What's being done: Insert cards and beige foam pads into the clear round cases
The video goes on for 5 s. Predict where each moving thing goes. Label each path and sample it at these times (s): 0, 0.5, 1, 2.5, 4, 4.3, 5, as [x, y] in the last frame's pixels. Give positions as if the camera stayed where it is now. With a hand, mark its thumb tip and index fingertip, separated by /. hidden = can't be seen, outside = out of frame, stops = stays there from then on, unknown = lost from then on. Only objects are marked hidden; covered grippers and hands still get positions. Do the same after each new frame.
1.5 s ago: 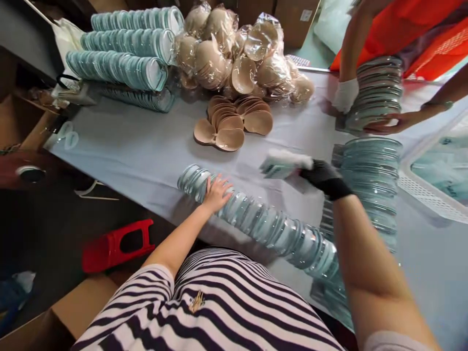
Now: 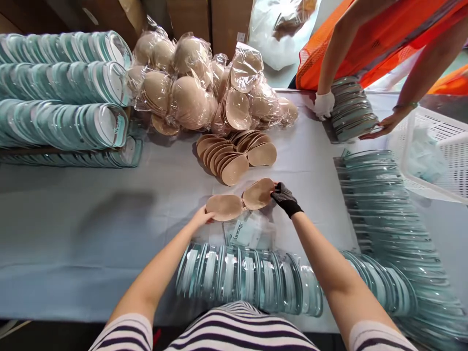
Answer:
stack of beige foam pads: [244, 159] [244, 164] [296, 152] [236, 196] [240, 210] stops
small stack of beige foam pads: [230, 144] [230, 144] [230, 144] [230, 144] [224, 148] [228, 156] [234, 175]
beige foam pad pair: hidden hidden hidden [233, 155] [229, 185] [234, 185] [235, 195]
left hand: [216, 213]/[214, 208] [220, 215]/[217, 208] [215, 205]/[209, 195] [213, 197]/[211, 184] [203, 151]/[200, 146] [208, 155]/[209, 147] [205, 180]/[213, 171]
right hand: [269, 190]/[269, 181] [242, 162]/[237, 155] [301, 154]/[294, 142] [229, 170]/[229, 171] [221, 161]/[222, 158] [237, 188]/[235, 183] [236, 206]/[233, 196]

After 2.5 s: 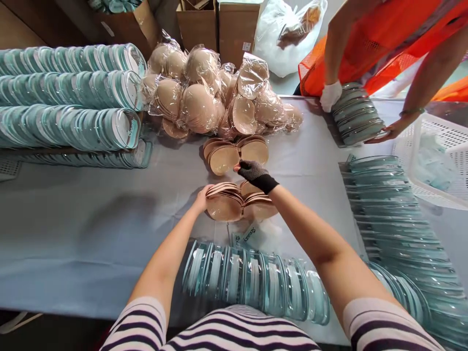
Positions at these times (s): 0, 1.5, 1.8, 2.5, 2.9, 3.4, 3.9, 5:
row of clear round cases: [296, 290] [296, 290] [296, 290] [296, 290] [296, 290] [296, 290] [277, 284] [229, 298]
stack of beige foam pads: [241, 198] [244, 212] [244, 212] [243, 211] [245, 212] [225, 210] [221, 214] [221, 214]
small stack of beige foam pads: [236, 152] [229, 151] [233, 159] [239, 178] [240, 183] [230, 182] [227, 182] [227, 182]
beige foam pad pair: [238, 158] [234, 188] [239, 187] [240, 197] hidden hidden hidden hidden
beige foam pad pair: [242, 210] [242, 210] [242, 210] [242, 210] [242, 210] [242, 210] [242, 210] [225, 272]
left hand: [218, 199]/[217, 186] [209, 154]/[206, 149] [214, 158]/[215, 151] [211, 182]/[218, 173] [229, 186]/[228, 179] [234, 187]/[227, 181] [231, 296]/[243, 269] [232, 308]/[234, 282]
right hand: [234, 172]/[234, 173] [227, 164]/[228, 161] [242, 190]/[240, 186] [241, 208]/[238, 198] [243, 210]/[235, 202] [227, 210]/[223, 206] unknown

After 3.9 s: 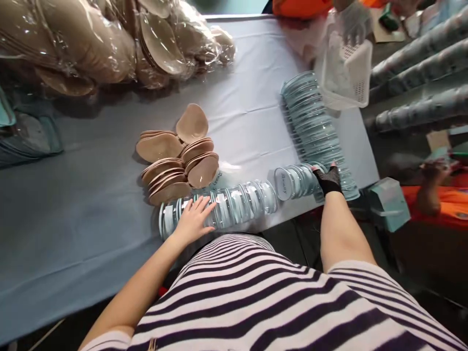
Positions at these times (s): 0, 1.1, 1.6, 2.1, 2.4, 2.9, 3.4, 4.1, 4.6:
row of clear round cases: [245, 203] [210, 236] [198, 256] stops
beige foam pad pair: [188, 183] [190, 183] [198, 205] [209, 238] [211, 257] [206, 267] [209, 266] [210, 275] [207, 281]
left hand: [212, 225]/[215, 203] [215, 232]/[212, 216] [205, 223]/[197, 208] [197, 248]/[198, 246] [203, 261]/[202, 264] [200, 271]/[199, 277] [208, 264]/[209, 268] [210, 277]/[209, 284] [206, 282]/[206, 285]

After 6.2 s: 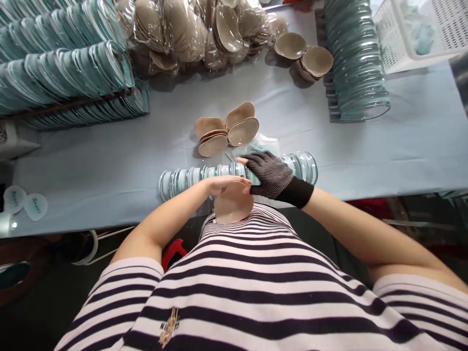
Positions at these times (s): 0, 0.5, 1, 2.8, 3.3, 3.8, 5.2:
beige foam pad pair: [234, 203] [233, 198] [230, 184] [275, 168] [272, 167] [319, 176] [304, 180]
white printed card: hidden hidden hidden [280, 174] [277, 173] [312, 184] hidden
left hand: [247, 175]/[249, 182] [239, 181]/[244, 180] [230, 173]/[231, 173] [278, 159]/[272, 157] [268, 155]/[274, 159] [305, 174]/[304, 163] [300, 185]/[315, 165]
right hand: [247, 181]/[243, 177] [245, 170]/[241, 170] unknown

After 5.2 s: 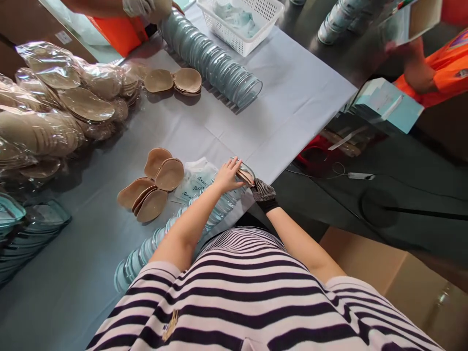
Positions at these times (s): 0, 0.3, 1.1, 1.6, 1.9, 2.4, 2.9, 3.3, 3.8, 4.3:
beige foam pad pair: [161, 190] [161, 190] [161, 190] [161, 190] [161, 190] [159, 187] [166, 192] [189, 227] [220, 237] [200, 229]
left hand: [243, 185]/[242, 162] [243, 185]/[242, 163] [244, 185]/[241, 179] [244, 182]/[247, 175] [193, 168]/[190, 162] [152, 181]/[157, 179] [166, 182]/[173, 183] [185, 219]/[187, 225] [207, 242]/[203, 244] [196, 223]/[201, 225]
right hand: [251, 185]/[252, 184] [249, 183]/[249, 184] [247, 188]/[245, 190] [248, 192]/[246, 191] [250, 183]/[254, 187] [203, 177]/[204, 178] [181, 196]/[169, 185] [195, 206]/[196, 204] [211, 235]/[216, 235] [197, 195]/[198, 197]

